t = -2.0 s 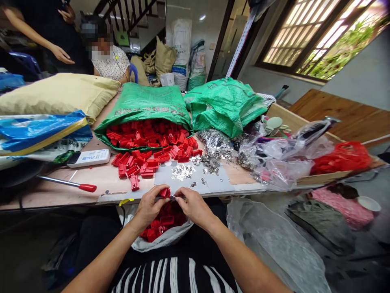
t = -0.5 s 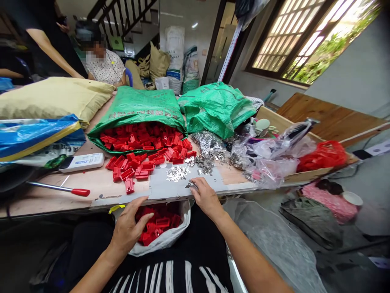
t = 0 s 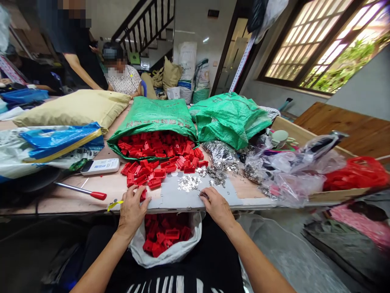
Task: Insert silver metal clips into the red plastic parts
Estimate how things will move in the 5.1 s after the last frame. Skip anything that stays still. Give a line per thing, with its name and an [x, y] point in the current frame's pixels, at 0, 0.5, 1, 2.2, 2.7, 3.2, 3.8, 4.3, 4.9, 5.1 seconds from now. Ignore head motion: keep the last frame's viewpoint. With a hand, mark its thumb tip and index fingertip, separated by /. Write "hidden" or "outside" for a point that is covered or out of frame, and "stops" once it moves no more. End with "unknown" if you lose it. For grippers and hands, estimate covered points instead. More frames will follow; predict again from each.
red plastic part: [141, 195] [152, 195] [166, 202] [174, 211] [174, 210] [179, 217] [183, 223] [180, 221] [171, 207] [170, 205]
thin metal pick tool: [203, 195] [201, 196] [205, 190] [186, 209] [192, 205] [192, 210] [194, 214] [193, 214] [189, 188] [190, 186]
left hand: [147, 195]/[146, 187] [153, 197]/[153, 189] [164, 207]/[165, 195] [176, 215]/[176, 204] [174, 215]/[175, 204] [178, 221]/[182, 211] [180, 227]/[183, 216] [178, 225]/[179, 213] [171, 211]/[169, 199] [170, 210]/[169, 197]
right hand: [203, 196]/[200, 195] [202, 195]/[198, 194] [204, 195]/[201, 194] [184, 210]/[181, 211] [187, 207]/[184, 206] [181, 216]/[189, 212] [188, 226]/[189, 217] [187, 226]/[187, 216] [188, 191]/[187, 190] [189, 190]/[188, 190]

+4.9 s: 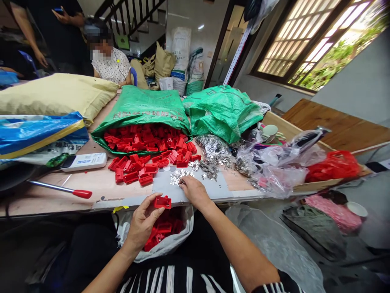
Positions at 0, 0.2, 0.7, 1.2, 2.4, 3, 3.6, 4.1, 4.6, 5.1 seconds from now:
red plastic part: [163, 203] [162, 201] [164, 203] [165, 203] [167, 205] [165, 194] stops
thin metal pick tool: [182, 182] [182, 181] [178, 197] [181, 198] [178, 206] [177, 193] [175, 196] [175, 195] [175, 195] [172, 196]
left hand: [162, 207]/[161, 194] [162, 206]/[161, 193] [164, 207]/[167, 192] [165, 207]/[167, 191] [165, 204]/[166, 190] [168, 197]/[172, 188] stops
right hand: [181, 185]/[180, 185] [182, 185]/[180, 184] [168, 204]/[172, 199] [171, 200]/[175, 201] [172, 213]/[170, 206] [178, 197]/[173, 191] [178, 198]/[173, 198] stops

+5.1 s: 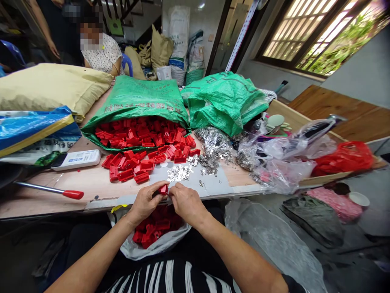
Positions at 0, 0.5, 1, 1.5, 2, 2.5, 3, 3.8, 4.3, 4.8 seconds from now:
red plastic part: [163, 190] [161, 198] [160, 204] [162, 205] hidden hidden hidden hidden hidden hidden
red plastic part: [142, 177] [142, 177] [142, 177] [142, 177] [142, 177] [144, 180] [150, 188] [162, 199] [164, 207] [165, 209]
thin metal pick tool: [170, 194] [179, 197] [173, 205] [174, 205] [175, 206] [205, 190] [203, 180] [198, 182] [181, 199] [182, 200]
left hand: [164, 194]/[170, 183] [164, 202]/[165, 191] [157, 198]/[159, 197] [159, 199]/[160, 199] [156, 199]/[153, 197] [143, 182]/[142, 179] [151, 193]/[152, 190] [164, 204]/[162, 196] [163, 205]/[161, 193] [162, 205]/[167, 196]
right hand: [174, 194]/[171, 195] [180, 201]/[174, 197] [169, 213]/[163, 197] [172, 207]/[167, 207] [181, 204]/[173, 206] [204, 192]/[201, 191] [202, 182]/[199, 180] [191, 184]/[192, 187] [171, 201]/[171, 201] [174, 203]/[172, 202]

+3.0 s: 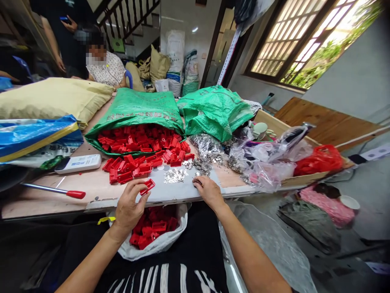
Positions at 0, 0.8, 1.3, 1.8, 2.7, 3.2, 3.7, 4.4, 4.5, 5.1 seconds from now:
red plastic part: [147, 187] [158, 195] [160, 203] [161, 205] [162, 208] [163, 210] [165, 206] [166, 204] [166, 205] [168, 208]
thin metal pick tool: [197, 181] [190, 181] [175, 196] [176, 197] [181, 194] [178, 199] stops
left hand: [148, 191]/[149, 189] [159, 200]/[158, 193] [159, 200]/[157, 190] [158, 202]/[163, 194] [160, 204]/[164, 197] [162, 202]/[166, 198] [170, 212]/[171, 199] [169, 211]/[168, 198] [169, 212]/[169, 198] [171, 214]/[172, 203]
right hand: [196, 183]/[193, 182] [184, 183]/[186, 186] [166, 198]/[167, 198] [169, 199]/[167, 199] [172, 199]/[172, 199] [169, 204]/[175, 203] [169, 204]/[176, 203] [173, 201]/[176, 201] [171, 203]/[176, 201] [173, 208]/[174, 202]

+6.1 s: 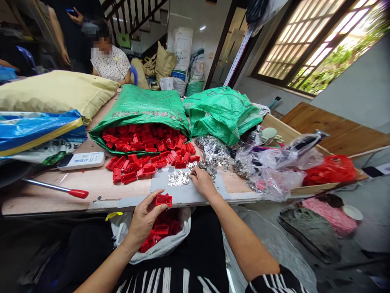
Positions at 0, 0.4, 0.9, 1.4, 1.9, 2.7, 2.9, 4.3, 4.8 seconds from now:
red plastic part: hidden hidden [147, 172] [147, 172] [147, 172] [147, 172] [147, 172] [151, 173] [156, 187]
thin metal pick tool: [193, 173] [188, 184] [179, 201] [180, 199] [174, 197] [168, 200] [167, 199] [204, 186] [203, 176]
left hand: [165, 204]/[164, 192] [164, 200]/[162, 186] [164, 200]/[162, 184] [164, 201]/[163, 185] [165, 199]/[165, 187] [165, 200]/[166, 188] [164, 199]/[166, 188] [148, 179]/[150, 179] [154, 188]/[151, 187]
right hand: [191, 175]/[191, 175] [184, 186]/[184, 186] [171, 206]/[171, 207] [173, 207]/[172, 201] [175, 201]/[170, 197] [171, 200]/[168, 201] [170, 199]/[168, 200] [203, 187]/[200, 184] [202, 177]/[201, 176]

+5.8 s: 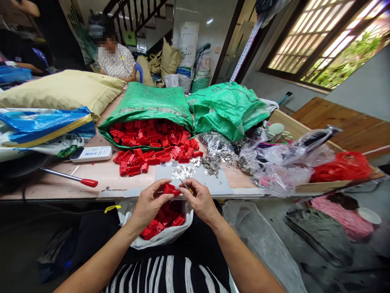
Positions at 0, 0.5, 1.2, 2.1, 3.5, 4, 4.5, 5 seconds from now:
red plastic part: [171, 190] [168, 195] [171, 201] [172, 203] [172, 190] [172, 192] [173, 193] [173, 195]
thin metal pick tool: [186, 187] [185, 189] [183, 195] [184, 197] [186, 191] [180, 198] [182, 198] [184, 200]
left hand: [172, 194]/[172, 181] [168, 189]/[173, 186] [171, 194]/[173, 195] [172, 194]/[175, 194] [177, 196]/[176, 184] [174, 192]/[177, 181] stops
right hand: [180, 188]/[180, 189] [180, 190]/[178, 189] [179, 197]/[175, 197] [180, 199]/[176, 198] [179, 195]/[178, 194] [179, 205]/[171, 201] [179, 205]/[175, 204] [179, 208]/[175, 207]

